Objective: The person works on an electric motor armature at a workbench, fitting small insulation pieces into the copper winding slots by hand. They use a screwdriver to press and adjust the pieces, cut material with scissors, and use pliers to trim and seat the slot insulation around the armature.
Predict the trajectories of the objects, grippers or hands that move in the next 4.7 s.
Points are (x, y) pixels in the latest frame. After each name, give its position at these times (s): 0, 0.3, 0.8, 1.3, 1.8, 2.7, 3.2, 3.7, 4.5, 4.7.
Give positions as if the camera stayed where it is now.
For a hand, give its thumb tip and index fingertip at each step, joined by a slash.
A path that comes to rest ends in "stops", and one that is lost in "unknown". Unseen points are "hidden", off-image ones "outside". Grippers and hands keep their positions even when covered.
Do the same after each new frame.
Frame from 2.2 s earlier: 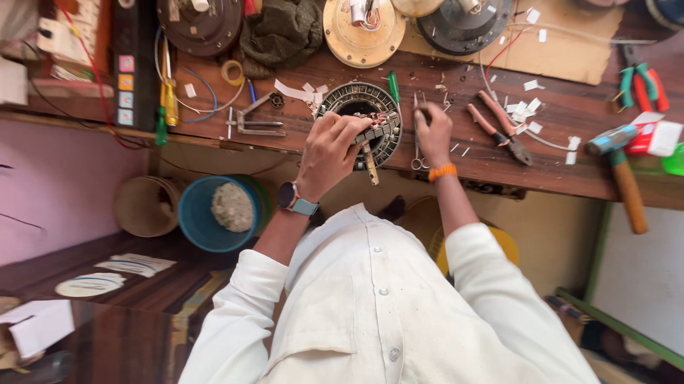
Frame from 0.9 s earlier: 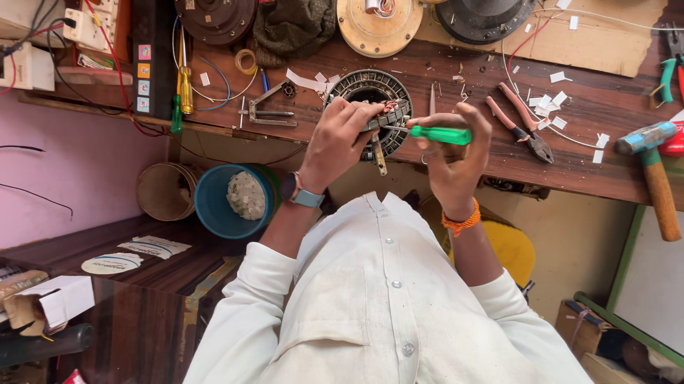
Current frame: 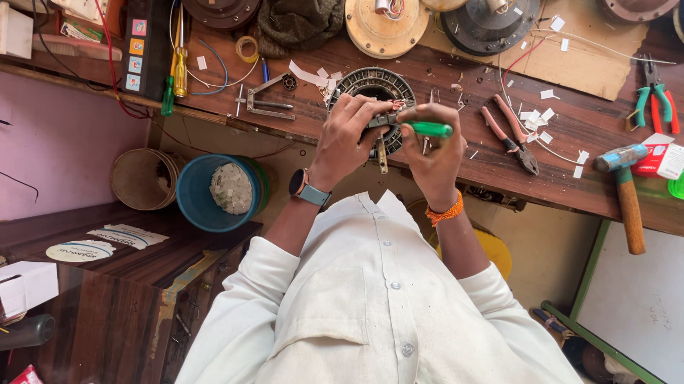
green-handled screwdriver: (425, 128) (426, 135) (441, 130) (415, 140) (442, 143) hidden hidden hidden (406, 129) (406, 129)
metal scissors: (432, 99) (432, 99) (432, 99) (432, 99) (432, 99) (432, 99) (432, 99) (432, 99) (432, 99) (434, 133)
small white insulation paper piece: hidden hidden hidden hidden hidden hidden hidden (354, 124) (345, 150) (350, 149)
left hand: (386, 127)/(391, 102) (383, 129)/(388, 105) (372, 132)/(381, 105) (374, 131)/(390, 104) (378, 140)/(375, 101) (331, 60)/(319, 54) (344, 64)/(335, 56) (344, 123)/(348, 118) (355, 155)/(357, 153) (351, 146)/(354, 142)
right hand: (401, 126)/(420, 114) (402, 134)/(419, 125) (425, 128)/(444, 119) (400, 135)/(419, 128) (424, 135)/(435, 131) (434, 148)/(431, 144) (457, 170)/(453, 166) (382, 134)/(376, 125) (393, 171)/(400, 164) (422, 154)/(427, 154)

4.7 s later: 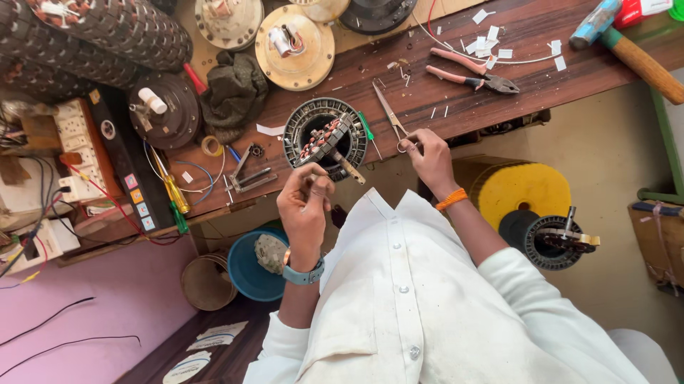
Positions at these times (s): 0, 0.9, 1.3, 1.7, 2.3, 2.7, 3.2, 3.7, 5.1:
metal scissors: (392, 118) (393, 169) (366, 183) (374, 177) (409, 122) (392, 129) (391, 114) (374, 179) (375, 181)
small white insulation paper piece: (324, 179) (344, 162) (339, 159) (338, 157) (365, 183) (359, 167) (349, 157) (336, 151) (329, 160)
left hand: (323, 176)/(325, 171) (334, 159)/(336, 154) (329, 155)/(333, 155) (328, 152)/(334, 152) (365, 188)/(359, 184) (359, 168)/(357, 167) (349, 164)/(346, 152) (327, 150)/(325, 145) (318, 153)/(322, 154)
right hand: (399, 139)/(404, 136) (404, 219)/(379, 193) (396, 233)/(368, 218) (405, 227)/(397, 221) (371, 182)/(367, 160) (360, 176)/(362, 162) (357, 160)/(357, 145) (393, 227)/(366, 205) (409, 227)/(402, 220)

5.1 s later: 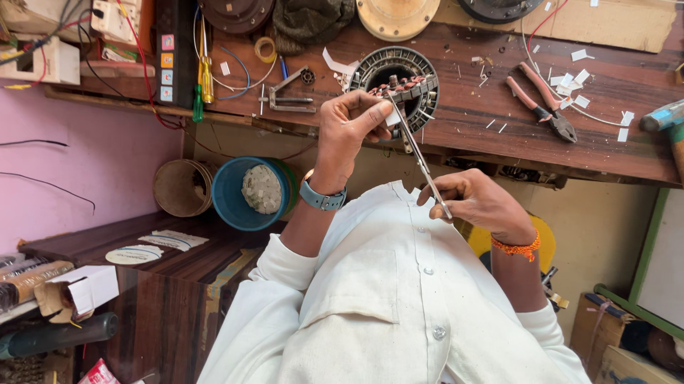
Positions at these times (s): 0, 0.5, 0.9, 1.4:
small white insulation paper piece: (392, 115) (386, 102) (393, 109) (395, 108)
left hand: (387, 103)/(387, 107) (383, 105)/(378, 87) (382, 109)/(386, 99) (386, 106)/(391, 102)
right hand: (428, 215)/(422, 206) (422, 208)/(411, 184) (415, 216)/(404, 192) (419, 217)/(406, 194)

